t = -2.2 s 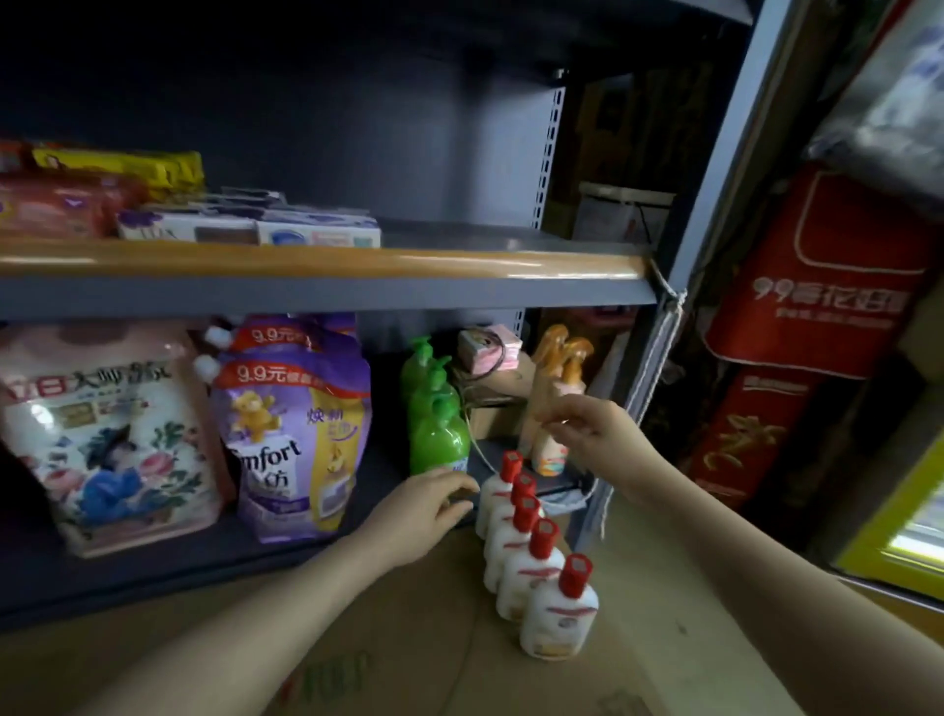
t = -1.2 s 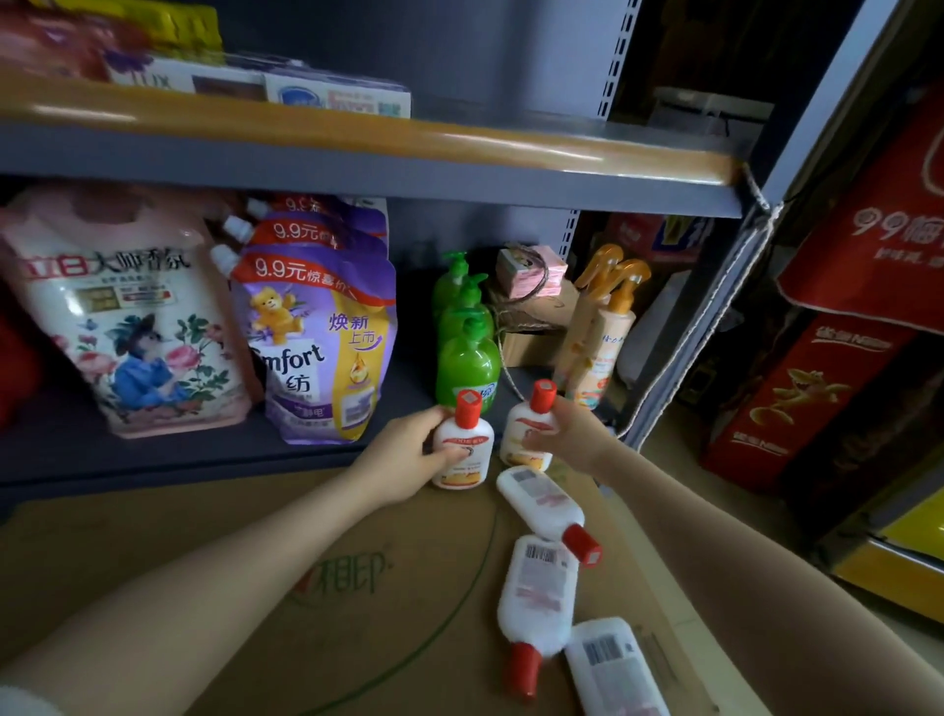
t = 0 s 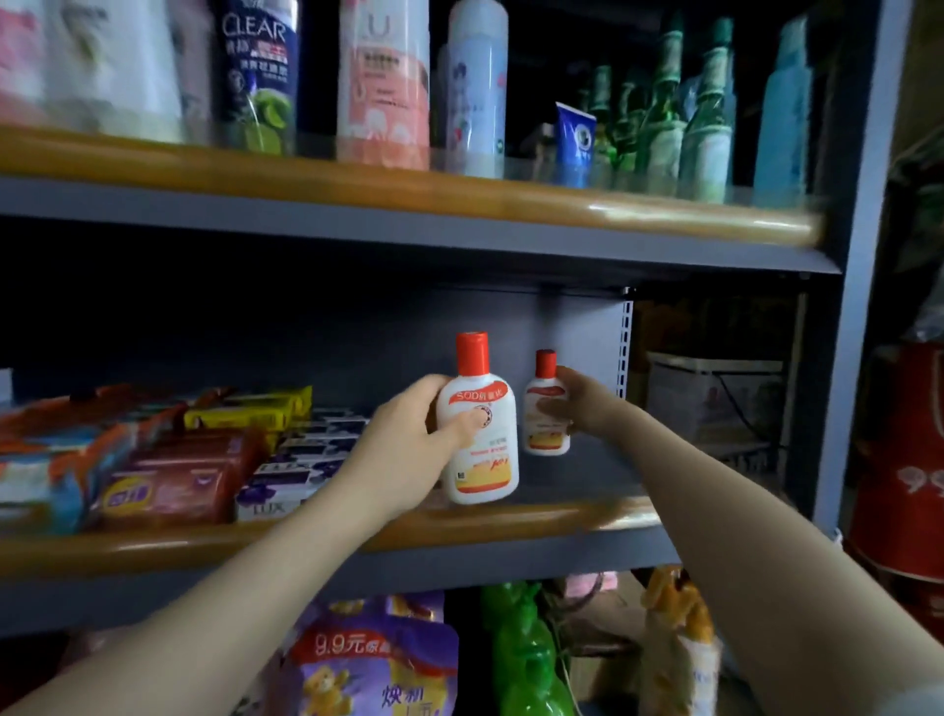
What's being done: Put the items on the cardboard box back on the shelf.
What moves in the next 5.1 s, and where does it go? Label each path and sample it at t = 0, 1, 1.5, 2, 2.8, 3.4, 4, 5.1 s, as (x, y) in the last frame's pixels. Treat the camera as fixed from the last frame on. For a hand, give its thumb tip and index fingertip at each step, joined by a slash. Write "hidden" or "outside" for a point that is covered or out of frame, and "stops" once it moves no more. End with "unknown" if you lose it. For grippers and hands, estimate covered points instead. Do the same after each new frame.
white lotion bottle with red cap: (546, 412) (513, 410) (513, 410) hidden hidden hidden hidden hidden
white lotion bottle with red cap: (478, 431) (554, 417) (532, 416) (524, 407) stops
white lotion bottle with red cap: outside outside outside outside outside outside (667, 550) (542, 426)
white lotion bottle with red cap: hidden hidden hidden hidden outside outside (562, 572) (523, 449)
left hand: (481, 409)/(478, 389) (494, 445)/(486, 439) (473, 452)/(481, 464) (501, 492)/(516, 470) outside outside (590, 569)/(562, 508) (543, 424)/(527, 421)
right hand: (536, 405)/(537, 382) (548, 442)/(546, 420) (536, 427)/(541, 416) (627, 563)/(620, 551) outside outside (640, 554)/(650, 511) (527, 414)/(523, 410)

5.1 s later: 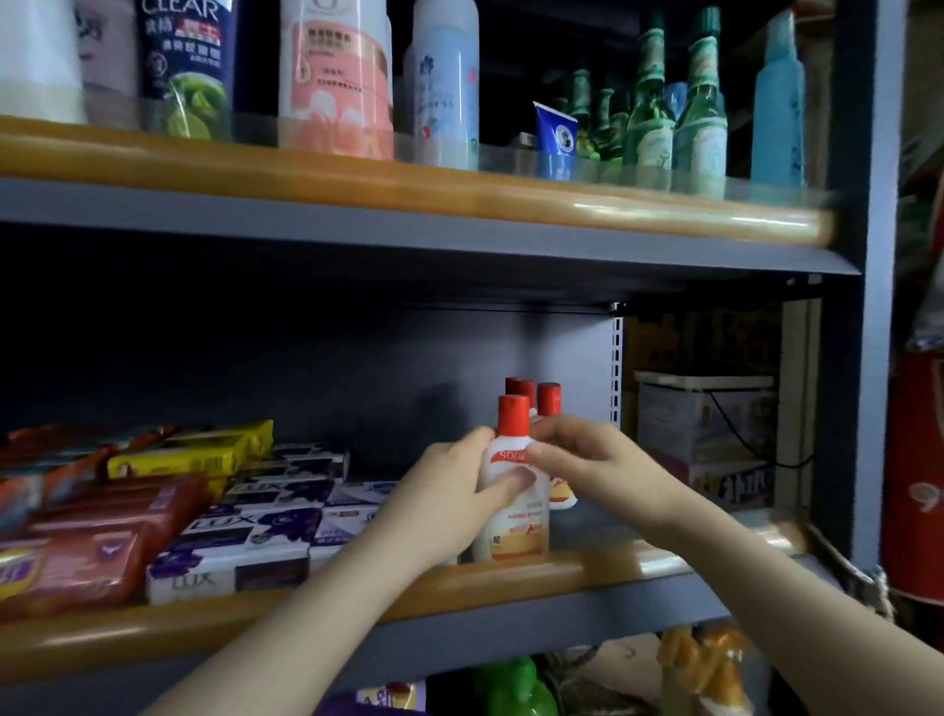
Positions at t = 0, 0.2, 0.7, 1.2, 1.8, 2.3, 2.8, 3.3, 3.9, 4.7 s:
white lotion bottle with red cap: (513, 493) (521, 478) (558, 464) (549, 464) stops
white lotion bottle with red cap: hidden hidden hidden hidden hidden hidden outside (671, 470) (575, 475) (576, 474)
left hand: (535, 461)/(516, 458) (522, 462)/(495, 438) (513, 536)/(493, 539) (502, 532)/(491, 547) outside outside outside (501, 582)/(475, 532) (483, 571)/(456, 545) (479, 460)/(481, 467)
right hand: (515, 450)/(511, 444) (512, 502)/(506, 471) (556, 470)/(555, 438) (571, 431)/(600, 408) outside unknown

